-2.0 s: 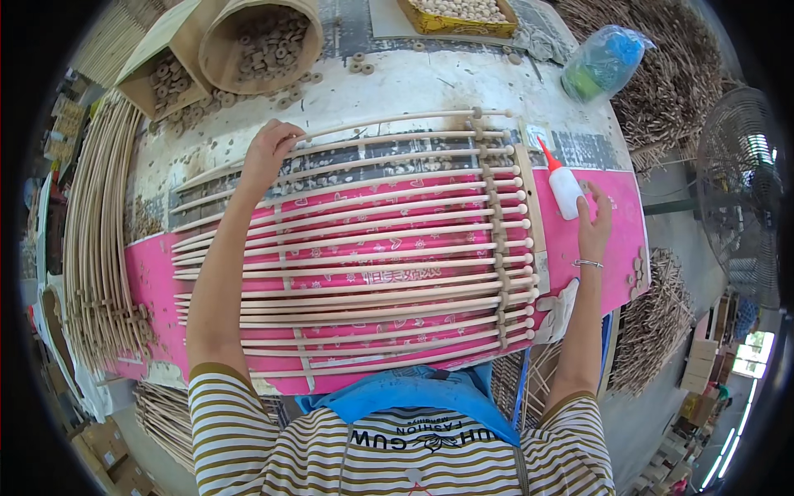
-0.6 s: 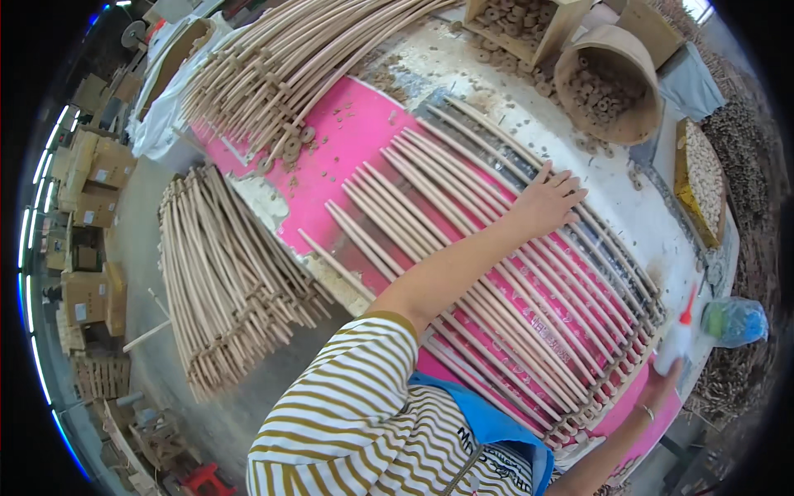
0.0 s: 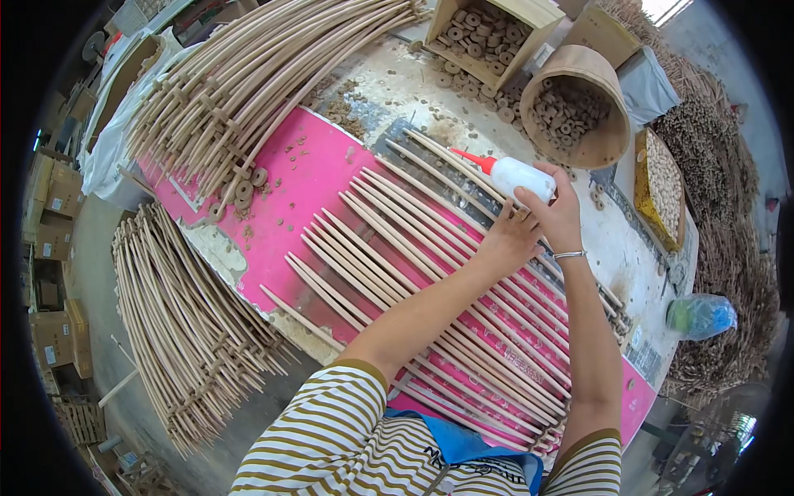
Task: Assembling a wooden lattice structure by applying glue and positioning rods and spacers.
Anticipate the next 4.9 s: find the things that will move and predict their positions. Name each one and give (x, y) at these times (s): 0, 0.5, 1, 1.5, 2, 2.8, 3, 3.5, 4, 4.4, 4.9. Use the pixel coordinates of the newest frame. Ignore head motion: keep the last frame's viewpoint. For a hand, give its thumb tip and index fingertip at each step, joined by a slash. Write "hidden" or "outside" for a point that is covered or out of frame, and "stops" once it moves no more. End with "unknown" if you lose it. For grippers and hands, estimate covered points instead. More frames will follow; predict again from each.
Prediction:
white glue bottle with red nozzle: (515, 177) (499, 160) (498, 160) (497, 161) (497, 164) (494, 166) (497, 168) (493, 168) (489, 177) (488, 178) (477, 190)
long wooden rod with knob end: (527, 213) (489, 184) stops
right hand: (518, 190)/(534, 167) (502, 168)/(520, 148) (500, 169)/(517, 148) (498, 169)/(515, 150) (500, 168)/(516, 152) (496, 171)/(513, 154) (499, 173)/(516, 157) (497, 173)/(513, 158) (492, 184)/(508, 167) (489, 185)/(505, 167) (482, 198)/(497, 178)

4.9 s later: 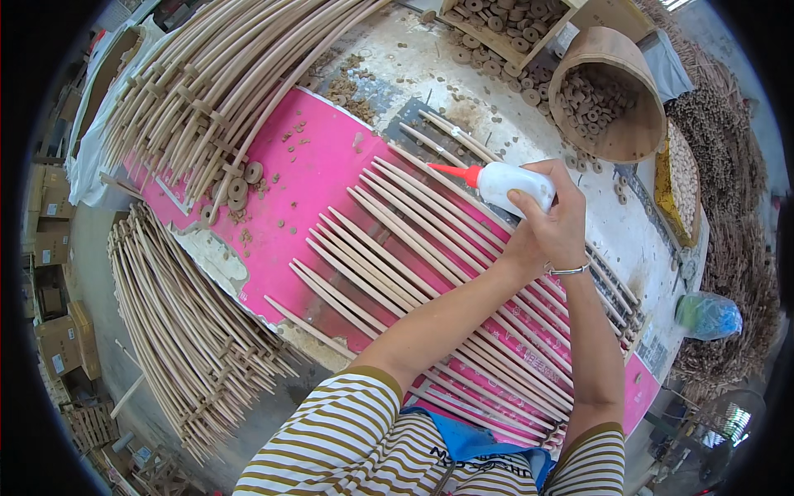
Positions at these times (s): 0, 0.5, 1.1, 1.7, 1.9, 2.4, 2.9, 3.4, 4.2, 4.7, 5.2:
white glue bottle with red nozzle: (506, 185) (507, 188) (493, 198) (488, 202) (496, 203) (489, 208) (478, 213) (476, 218) (468, 224) (476, 224) (449, 241)
left hand: (564, 242)/(575, 209) (567, 244)/(576, 212) (567, 243)/(573, 212) (560, 249)/(563, 219) (558, 251)/(559, 220) (562, 249)/(564, 220) (558, 253)/(561, 223) (566, 249)/(575, 216) stops
right hand: (512, 195)/(529, 174) (513, 198)/(528, 178) (503, 206)/(515, 185) (499, 209)/(511, 187) (503, 211)/(515, 190) (496, 216)/(507, 195) (487, 221)/(500, 197) (481, 231)/(496, 202) (474, 235)/(488, 206) (480, 240)/(494, 208) (457, 252)/(469, 222)

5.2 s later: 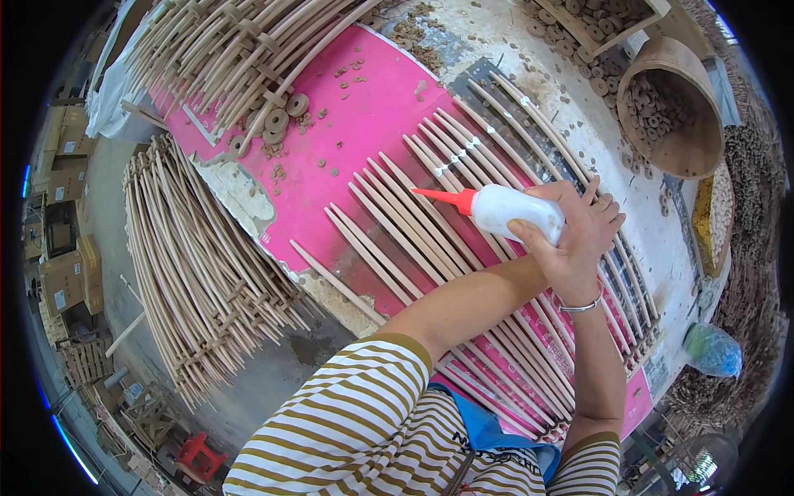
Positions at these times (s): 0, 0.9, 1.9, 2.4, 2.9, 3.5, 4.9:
white glue bottle with red nozzle: (506, 212) (498, 218) (483, 226) (486, 229) (473, 232) (447, 238) (391, 265)
left hand: (606, 243)/(619, 217) (607, 243)/(620, 216) (610, 241)/(620, 216) (611, 238)/(620, 217) (611, 235)/(616, 220) stops
right hand: (512, 225)/(532, 196) (503, 234)/(521, 203) (493, 243)/(510, 211) (496, 246)/(513, 213) (490, 246)/(502, 212) (467, 252)/(475, 214) (427, 268)/(428, 230)

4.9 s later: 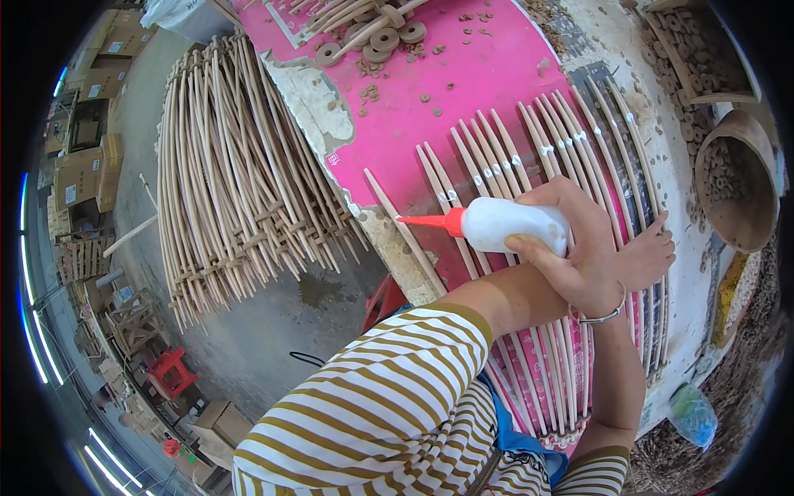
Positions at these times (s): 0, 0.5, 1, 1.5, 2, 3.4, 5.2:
white glue bottle with red nozzle: (501, 227) (526, 229) (541, 221) (674, 372) (613, 421) (622, 430) (622, 430)
long wooden rod with knob end: (655, 208) (655, 208) (655, 208) (655, 208) (655, 208) (672, 264) (662, 221)
left hand: (658, 269)/(661, 259) (662, 269)/(664, 264) (663, 249)/(670, 248) (640, 258)/(662, 243) (644, 256)/(665, 245) (670, 131)/(678, 111) (639, 90)/(607, 51)
right hand: (513, 242)/(528, 204) (537, 245)/(551, 207) (549, 240)/(567, 203) (666, 375)/(677, 369) (608, 419)/(613, 428) (658, 309)/(663, 302) (660, 303)/(663, 298)

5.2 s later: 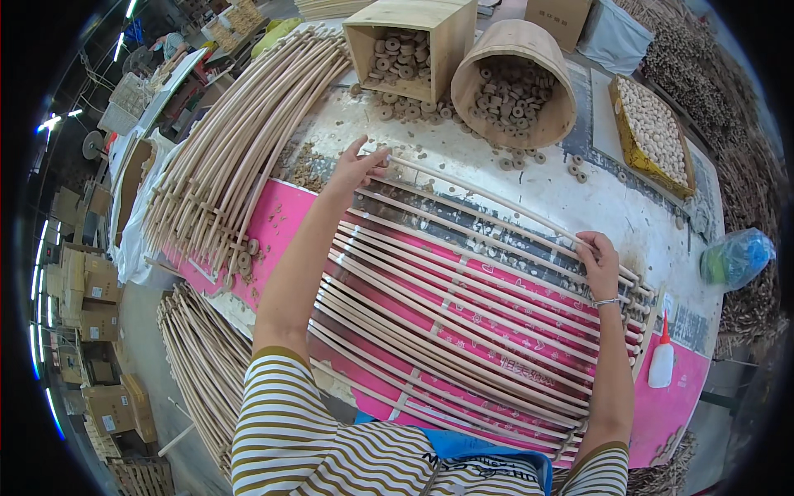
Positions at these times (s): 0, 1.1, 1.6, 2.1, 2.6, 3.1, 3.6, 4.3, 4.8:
long wooden rod with knob end: (499, 200) (517, 215) (535, 219) (526, 215) (507, 215) (492, 237) (496, 237) (488, 234) (501, 235)
small brown ring spacer: (382, 161) (388, 156) (406, 160) (397, 164) (383, 184) (371, 195) (372, 191) (364, 194) (381, 195)
left hand: (388, 150)/(368, 142) (387, 149)/(372, 131) (462, 232)/(476, 204) (439, 215)/(443, 185) (382, 201)/(388, 178) (371, 210)/(378, 189) (363, 204)/(373, 187) (356, 205)/(365, 187) (375, 208)/(383, 187)
right hand: (581, 246)/(581, 239) (570, 240)/(570, 243) (583, 248)/(583, 249) (599, 256)/(601, 255) (585, 278)/(588, 274) (563, 275)/(568, 275) (553, 271)/(560, 272) (548, 272)/(556, 269) (567, 276)/(572, 273)

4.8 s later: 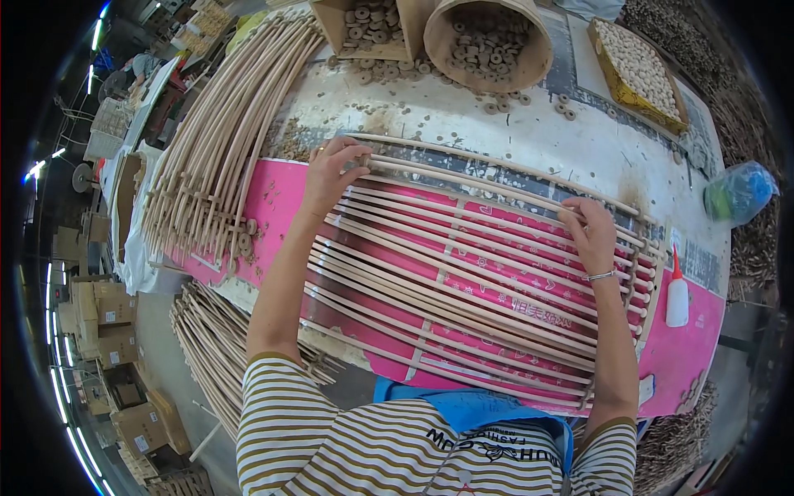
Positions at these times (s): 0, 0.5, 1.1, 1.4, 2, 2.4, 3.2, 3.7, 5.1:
long wooden rod with knob end: (494, 185) (410, 197) (192, 373) (225, 354) hidden hidden hidden hidden hidden
long wooden rod with knob end: (511, 165) (511, 165) (511, 165) (511, 165) (498, 158) (503, 158) (527, 136) (536, 133) (492, 157)
small brown ring spacer: (366, 159) (276, 217) hidden hidden hidden hidden hidden hidden hidden
small brown ring spacer: hidden hidden hidden hidden hidden hidden hidden (370, 67) (324, 121)
left hand: (363, 173)/(366, 151) (385, 213)/(391, 177) (205, 380)/(197, 374) (228, 369)/(226, 367) (230, 368)/(223, 367) (250, 246)/(247, 230) (378, 74)/(362, 70) (379, 73)/(361, 69) (314, 125)/(327, 124)
right hand: (565, 214)/(569, 211) (540, 201)/(545, 196) (420, 231)/(408, 217) (448, 228)/(437, 219) (548, 196)/(545, 178) (571, 190)/(570, 174) (626, 206)/(625, 200) (624, 208)/(625, 205) (586, 203)/(586, 197)

